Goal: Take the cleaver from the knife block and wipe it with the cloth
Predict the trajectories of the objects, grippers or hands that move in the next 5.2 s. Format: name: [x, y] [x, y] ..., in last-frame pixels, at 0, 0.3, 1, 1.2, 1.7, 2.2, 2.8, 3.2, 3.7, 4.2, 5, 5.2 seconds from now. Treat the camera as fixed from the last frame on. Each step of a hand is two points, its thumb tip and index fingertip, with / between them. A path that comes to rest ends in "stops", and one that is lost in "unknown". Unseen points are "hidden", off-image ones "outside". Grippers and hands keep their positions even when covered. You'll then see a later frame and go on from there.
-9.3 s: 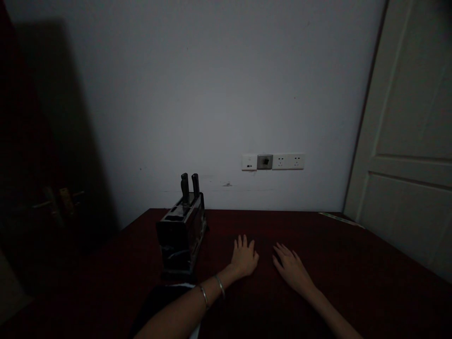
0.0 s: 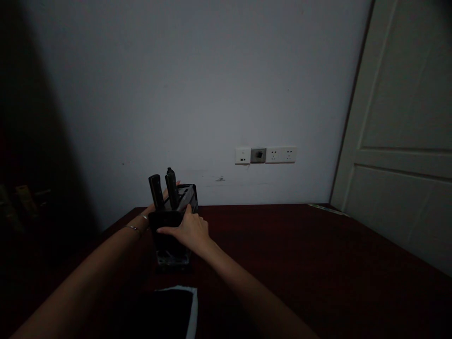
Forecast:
right hand: [157, 232]/[186, 209] [199, 223]/[208, 213] [265, 242]/[262, 235] stops

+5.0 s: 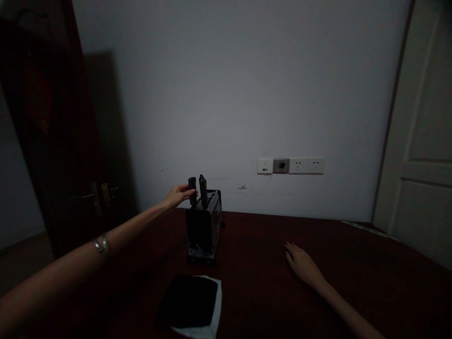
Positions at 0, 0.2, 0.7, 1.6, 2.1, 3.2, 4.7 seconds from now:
black-handled cleaver: [193, 196] [192, 191] [192, 184] [191, 177] [191, 171] [211, 132] [275, 206]
left hand: [196, 191]/[197, 189] [195, 184]/[197, 183] [193, 169]/[194, 169] [192, 156]/[193, 157] [191, 147]/[192, 148] [208, 94]/[210, 97] [282, 194]/[281, 195]
right hand: [287, 254]/[285, 246] [287, 254]/[284, 246] [288, 254]/[284, 246] [287, 253]/[284, 245] [287, 253]/[284, 245] [292, 237]/[288, 232] [267, 179]/[275, 185]

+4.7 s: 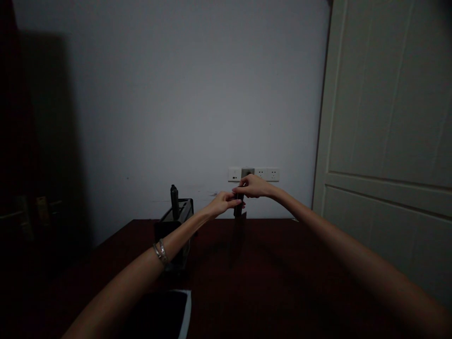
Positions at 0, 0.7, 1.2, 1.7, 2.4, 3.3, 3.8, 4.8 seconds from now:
black-handled cleaver: [239, 213] [242, 210] [242, 217] [240, 220] [223, 220] [228, 234] [225, 229] [228, 233]
black and pale blue cloth: [161, 315] [161, 315] [161, 315] [161, 315] [161, 315] [203, 307] [250, 270] [234, 215]
left hand: [244, 202]/[244, 203] [238, 217]/[255, 222] [239, 214]/[254, 211] unknown
right hand: [233, 190]/[239, 194] [245, 187]/[250, 195] [252, 205]/[257, 210] [254, 228]/[257, 230] [214, 319]/[210, 302] outside/[202, 320] [259, 264]/[250, 263] [231, 222]/[230, 210]

